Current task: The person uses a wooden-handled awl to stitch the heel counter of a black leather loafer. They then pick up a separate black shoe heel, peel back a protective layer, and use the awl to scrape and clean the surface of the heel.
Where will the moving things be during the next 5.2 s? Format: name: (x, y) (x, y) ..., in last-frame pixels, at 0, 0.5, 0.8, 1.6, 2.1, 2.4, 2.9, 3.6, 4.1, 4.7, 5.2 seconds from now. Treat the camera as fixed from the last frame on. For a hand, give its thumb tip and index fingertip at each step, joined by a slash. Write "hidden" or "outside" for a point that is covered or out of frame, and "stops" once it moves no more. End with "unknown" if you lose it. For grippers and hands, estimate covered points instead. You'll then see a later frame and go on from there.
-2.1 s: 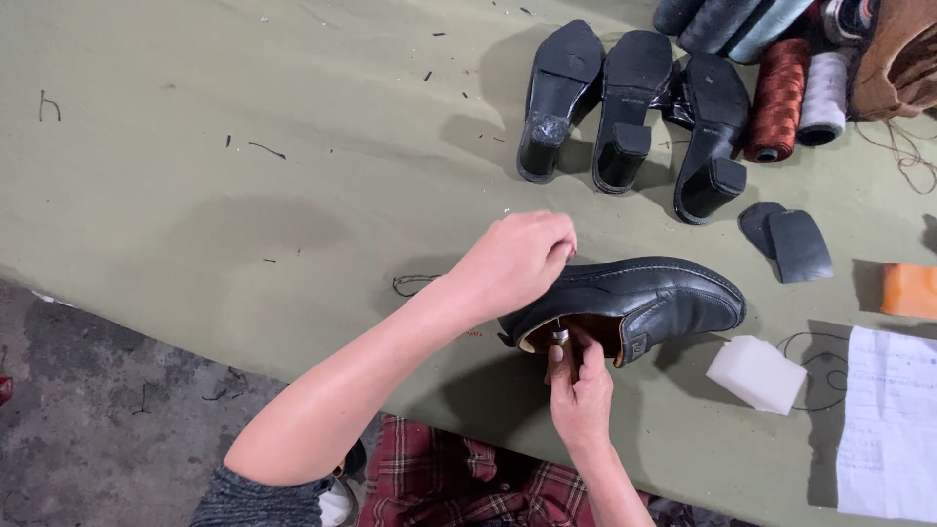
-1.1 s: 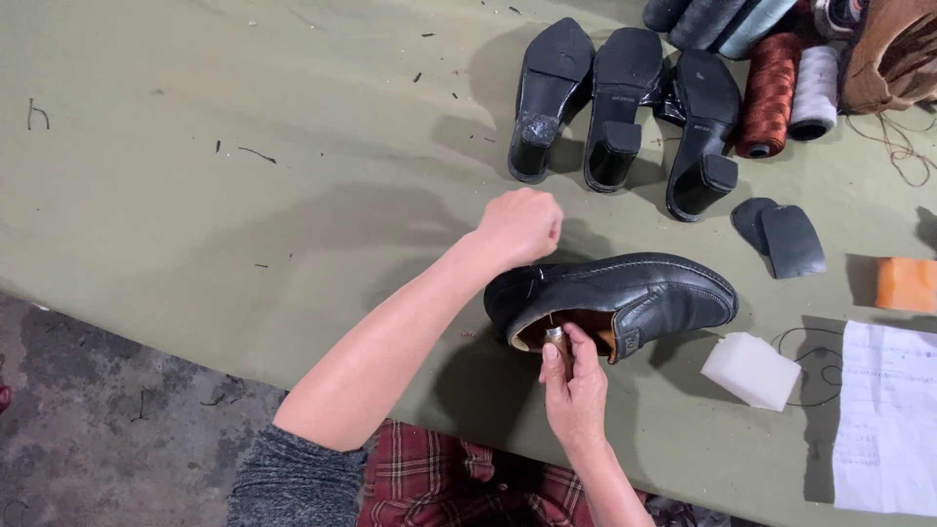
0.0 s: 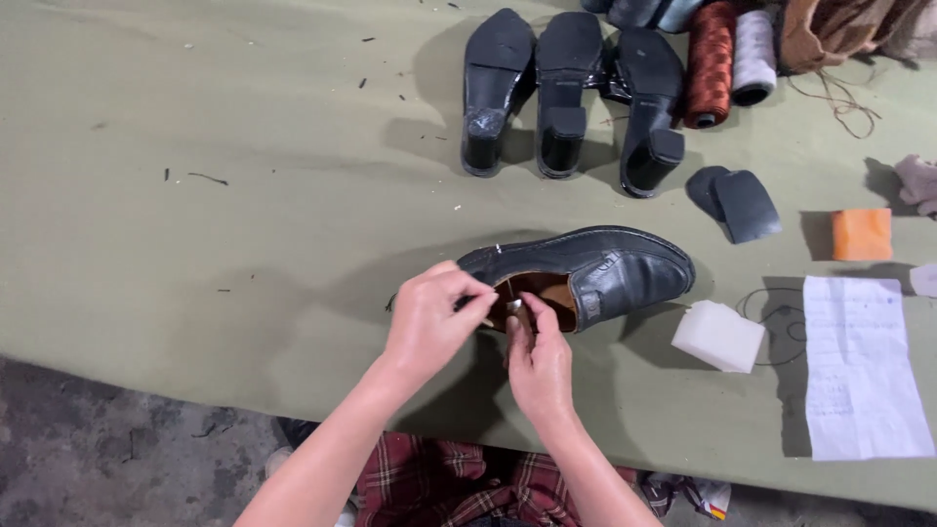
black stitching thread: (392, 302) (411, 297) (400, 313) (384, 312) (376, 307) (344, 310) (382, 318) (433, 267) (379, 285) (382, 292) (424, 272)
left hand: (486, 296)/(489, 300) (403, 314)/(410, 308) (394, 331)/(401, 336) (357, 324)/(362, 318) (357, 305)/(360, 286) (445, 257)/(463, 239) (423, 261)/(461, 248) (440, 269)/(446, 277) (468, 280)/(466, 310) (485, 280)/(483, 274) (474, 248)/(478, 265)

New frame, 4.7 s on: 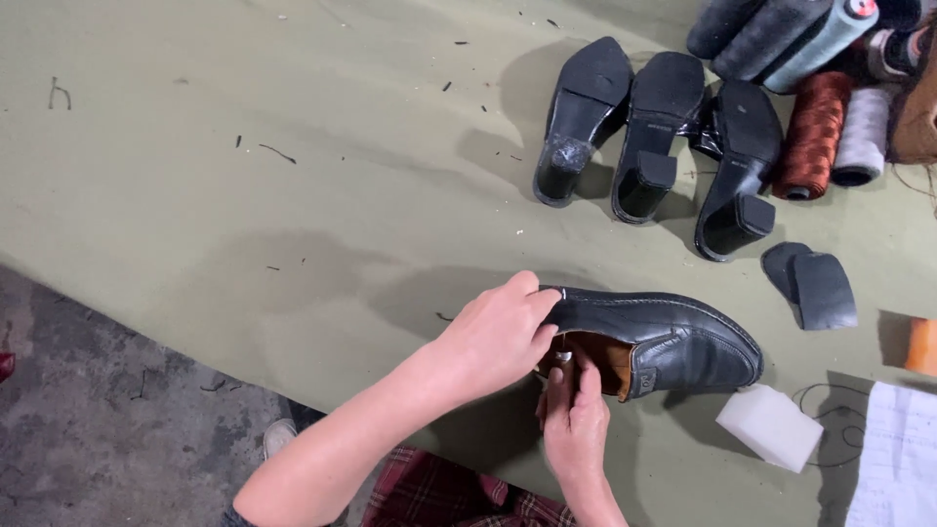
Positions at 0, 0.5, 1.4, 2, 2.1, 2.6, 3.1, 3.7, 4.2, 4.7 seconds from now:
wooden-handled awl: (564, 363) (563, 364) (563, 363) (564, 363) (563, 363) (564, 362) (567, 352) (571, 339) (567, 353) (559, 370)
black stitching thread: (444, 316) (486, 303) (554, 281) (574, 279) (576, 279) (512, 280) (551, 283) (517, 269) stops
left hand: (549, 324)/(544, 315) (537, 284)/(539, 303) (531, 269)/(537, 285) (562, 274)/(571, 288) (566, 275)/(574, 286) (573, 285)/(578, 285) (532, 277)/(537, 283) (552, 321)/(530, 312) (520, 304)/(526, 323) (521, 317)/(520, 327)
right hand: (560, 371)/(564, 346) (558, 373)/(566, 347) (556, 374)/(568, 345) (556, 374)/(568, 346) (556, 375)/(569, 348) (558, 374)/(569, 345) (564, 361)/(569, 334) (568, 350)/(573, 320) (563, 367)/(578, 340) (556, 386)/(563, 355)

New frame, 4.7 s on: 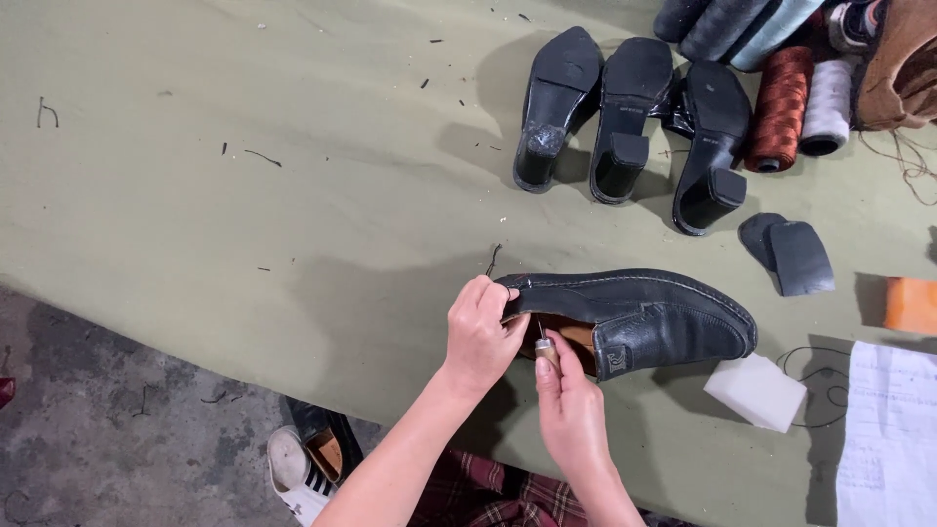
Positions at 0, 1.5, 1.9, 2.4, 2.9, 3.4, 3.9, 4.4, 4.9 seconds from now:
black leather loafer: (621, 319) (615, 299) (605, 280) (603, 280) (601, 280) (603, 282) (603, 283) (599, 295) (597, 292)
wooden-handled awl: (546, 350) (555, 339) (556, 315) (562, 307) (574, 333) (573, 339) (584, 339) (559, 348) (560, 337)
left hand: (505, 299)/(503, 308) (514, 283)/(514, 274) (502, 273)/(508, 275) (501, 273)/(505, 281) (506, 275)/(499, 282) (520, 268)/(494, 283) (499, 281)/(492, 298) (494, 252)/(485, 268) (495, 250)/(479, 257)
right hand: (543, 364)/(550, 335) (555, 359)/(563, 326) (560, 334)/(566, 304) (565, 325)/(572, 296) (580, 358)/(586, 323) (578, 362)/(584, 331) (587, 362)/(596, 331) (563, 368)/(572, 340) (566, 359)/(573, 327)

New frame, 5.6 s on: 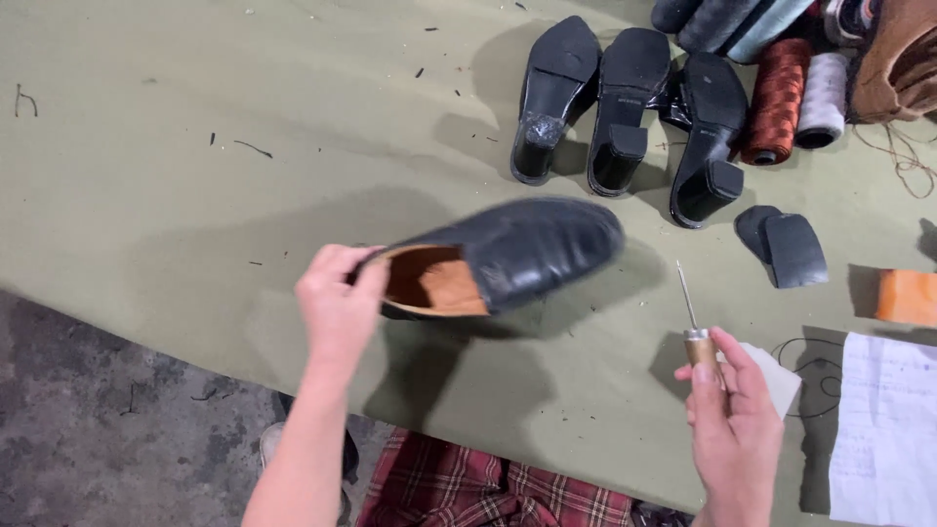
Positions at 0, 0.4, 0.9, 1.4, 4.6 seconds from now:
black leather loafer: (486, 261) (398, 162) (416, 153) stops
wooden-handled awl: (700, 346) (658, 324) (688, 291) (681, 290) (679, 296)
black square-toed heeled sandal: (627, 110) (627, 110) (627, 110) (627, 110) (646, 138)
left hand: (378, 259)/(384, 252) (319, 224)/(324, 227) (368, 225)/(352, 210) (355, 257)/(327, 224) (615, 194)/(594, 173)
right hand: (699, 367)/(712, 332) (651, 355)/(647, 318) (656, 318)/(668, 289) (652, 323)/(664, 295) (703, 473)/(673, 454)

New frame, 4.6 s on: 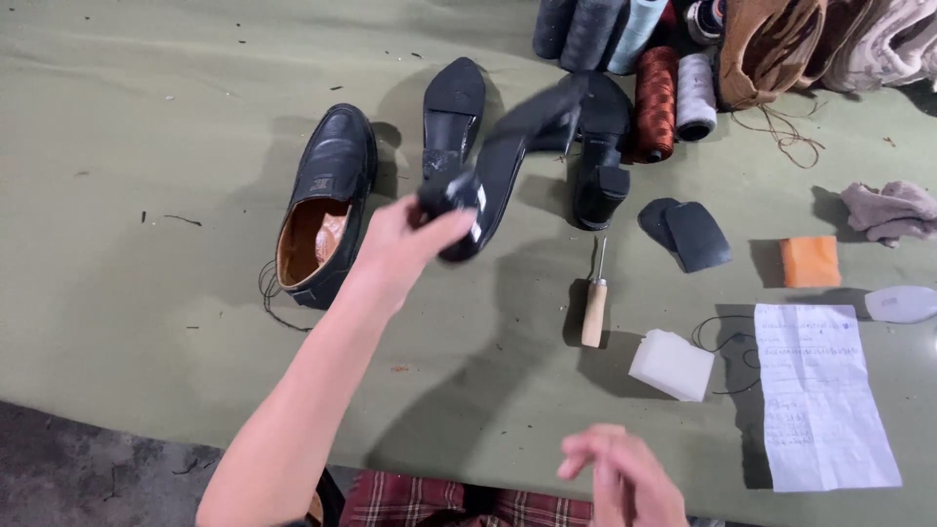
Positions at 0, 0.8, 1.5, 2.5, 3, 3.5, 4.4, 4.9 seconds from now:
black square-toed heeled sandal: (501, 164) (458, 299) stops
left hand: (472, 218)/(467, 200) (455, 379)/(426, 349) (455, 387)/(425, 349) (458, 384)/(426, 347) (455, 383)/(426, 347) (458, 385)/(426, 346) (449, 380)/(424, 342) (448, 373)/(425, 341)
right hand: (596, 465)/(568, 451) (474, 414)/(481, 377) (444, 387)/(453, 356) (437, 363)/(450, 368) (436, 378)/(438, 363) (451, 361)/(447, 361) (428, 378)/(435, 351) (426, 376)/(435, 362)

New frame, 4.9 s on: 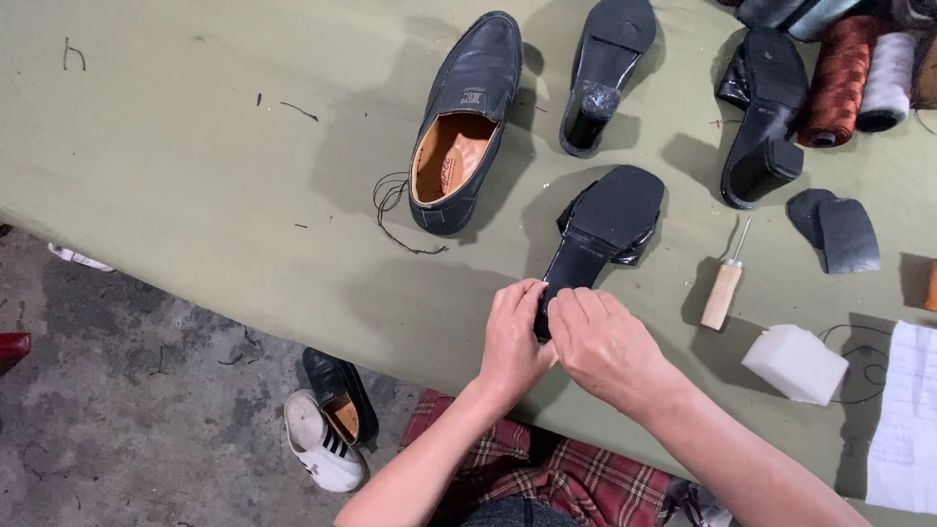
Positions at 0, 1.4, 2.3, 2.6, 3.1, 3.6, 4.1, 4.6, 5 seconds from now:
black square-toed heeled sandal: (594, 246) (596, 246) (603, 246) (602, 243) (608, 239) (609, 244) (624, 259) stops
left hand: (560, 323)/(545, 286) (561, 325)/(545, 286) (567, 332)/(548, 289) (566, 332)/(545, 285) (564, 335)/(545, 284) (560, 332)/(550, 290) (555, 345)/(553, 291) stops
right hand: (559, 321)/(563, 309) (550, 318)/(555, 296) (566, 295)/(559, 285) (560, 284)/(569, 290) (550, 279)/(565, 287) (567, 264)/(572, 290) (572, 328)/(563, 293) (563, 309)/(563, 296) (558, 292)/(556, 294)

